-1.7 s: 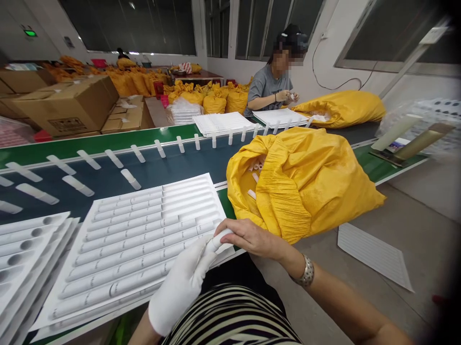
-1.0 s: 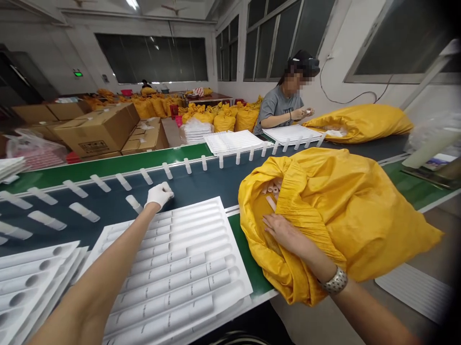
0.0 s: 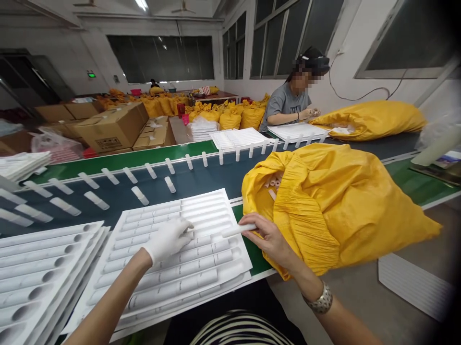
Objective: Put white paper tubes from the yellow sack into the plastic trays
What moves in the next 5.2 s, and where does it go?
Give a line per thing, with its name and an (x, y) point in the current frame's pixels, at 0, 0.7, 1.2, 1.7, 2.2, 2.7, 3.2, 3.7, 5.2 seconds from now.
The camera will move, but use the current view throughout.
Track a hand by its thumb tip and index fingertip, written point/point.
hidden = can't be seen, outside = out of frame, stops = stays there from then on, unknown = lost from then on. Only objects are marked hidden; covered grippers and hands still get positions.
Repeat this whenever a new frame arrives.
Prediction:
white paper tube: (186, 233) (204, 253) (218, 264) (231, 258) (174, 181) (170, 178) stops
white paper tube: hidden hidden hidden hidden hidden hidden (205, 241) (219, 243) (174, 180)
white inner tube: (239, 229) (231, 244) (241, 252) (247, 253) hidden hidden hidden hidden hidden
white inner tube: hidden hidden hidden hidden hidden hidden (267, 197) (247, 225) hidden
left hand: (193, 234)/(192, 237) (215, 253)/(222, 250) (225, 265)/(233, 254) (236, 265)/(241, 254) (184, 186)/(181, 187) (179, 192)/(176, 188) (209, 238)/(206, 245) (228, 239)/(233, 239) (184, 180)/(179, 186)
right hand: (244, 231)/(241, 224) (230, 240)/(235, 245) (246, 256)/(241, 249) (237, 257)/(237, 255) (272, 201)/(267, 195) (272, 205)/(268, 196) (269, 201)/(264, 201) (246, 235)/(249, 216) (278, 185)/(269, 184)

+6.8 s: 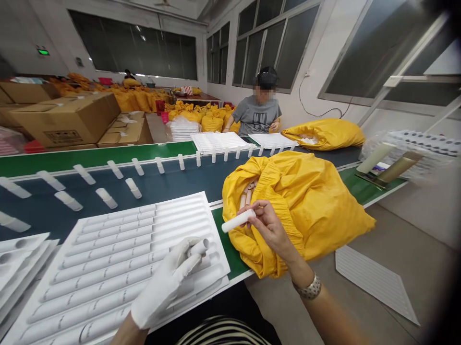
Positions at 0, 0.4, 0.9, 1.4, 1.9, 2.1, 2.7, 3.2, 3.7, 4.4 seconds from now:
white paper tube: (197, 249) (198, 257) (200, 273) (198, 277) (187, 285) (194, 279) (199, 277) (149, 185) (131, 190) (95, 199)
white inner tube: (238, 220) (223, 243) (221, 257) (221, 263) (216, 268) (220, 266) (220, 269) hidden hidden hidden
left hand: (201, 251)/(206, 245) (204, 257)/(207, 243) (207, 275)/(218, 260) (206, 278)/(217, 269) (203, 286)/(213, 289) (203, 281)/(216, 270) (206, 282)/(221, 263) (161, 194)/(158, 200) unknown
right hand: (249, 220)/(247, 212) (232, 240)/(229, 238) (228, 259)/(223, 252) (229, 268)/(221, 261) (231, 264)/(221, 267) (228, 273)/(221, 267) (218, 278)/(213, 271) (237, 202)/(232, 198) unknown

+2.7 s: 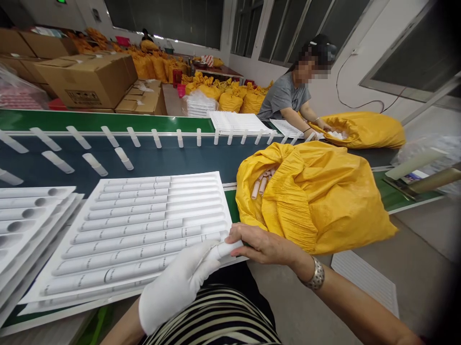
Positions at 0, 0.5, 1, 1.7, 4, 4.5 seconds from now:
white paper tube: (222, 251) (171, 153) (154, 153) (119, 153) stops
white paper tube: hidden (191, 234) (191, 234) (192, 229) (199, 245) (213, 245)
white inner tube: hidden hidden hidden (231, 222) (228, 237) (236, 243)
left hand: (221, 256)/(235, 241) (179, 166)/(175, 172) unknown
right hand: (233, 254)/(227, 248) (254, 186)/(249, 182) unknown

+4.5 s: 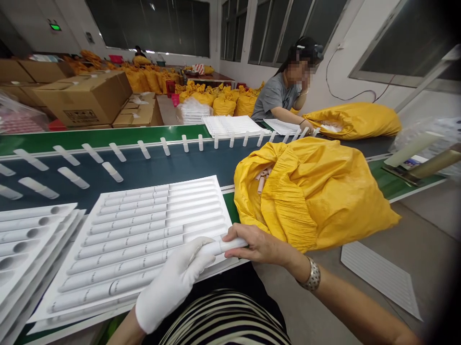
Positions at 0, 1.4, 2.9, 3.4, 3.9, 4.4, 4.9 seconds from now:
white paper tube: (215, 248) (85, 169) stops
white paper tube: (212, 243) (212, 243) (220, 241) (220, 237) (131, 166) (116, 172) (116, 172)
white inner tube: hidden (254, 186) (242, 235) (232, 235) hidden hidden hidden
left hand: (217, 251)/(224, 252) (149, 176)/(138, 170) (217, 248)/(222, 240) (217, 238)/(217, 235) (143, 171)/(137, 174) (139, 177)/(125, 171) (199, 249)/(200, 251)
right hand: (227, 259)/(225, 245) (254, 186)/(253, 189) (235, 248)/(235, 238) (219, 247)/(217, 231) (261, 178)/(259, 183) unknown

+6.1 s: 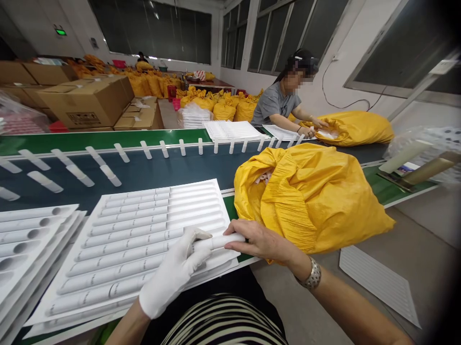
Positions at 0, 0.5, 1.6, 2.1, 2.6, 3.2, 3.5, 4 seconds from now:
white paper tube: (207, 245) (213, 247) (140, 169) (131, 170) (118, 172) stops
white paper tube: (196, 267) (196, 267) (196, 267) (196, 267) (196, 267) (201, 246) (211, 243) (201, 243)
white inner tube: hidden hidden hidden hidden (251, 195) (239, 224) (233, 237) (225, 237)
left hand: (209, 244)/(210, 241) (208, 254)/(211, 249) (153, 175)/(147, 182) unknown
right hand: (226, 247)/(226, 240) (223, 251)/(226, 245) (252, 181)/(250, 183) unknown

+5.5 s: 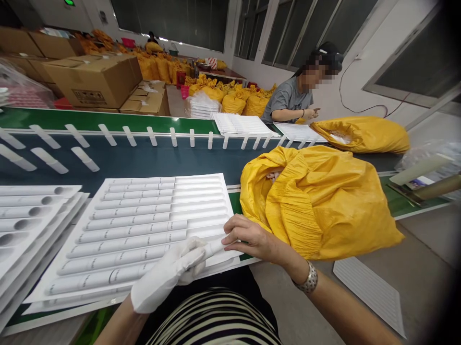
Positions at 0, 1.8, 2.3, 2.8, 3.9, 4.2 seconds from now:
white paper tube: (202, 252) (102, 162) stops
white paper tube: (179, 225) (179, 225) (178, 223) (177, 224) (203, 237) (216, 243)
white inner tube: hidden hidden (265, 191) (262, 201) (227, 231) (233, 240)
left hand: (208, 244)/(198, 264) (117, 177)/(99, 164) (180, 229)/(185, 226) (183, 227)/(181, 228) (212, 244)/(216, 234) (213, 252)/(221, 238)
right hand: (226, 251)/(223, 248) (273, 182)/(268, 178) (266, 199)/(255, 178) (259, 210)/(252, 198) (227, 254)/(224, 231) (231, 252)/(227, 242)

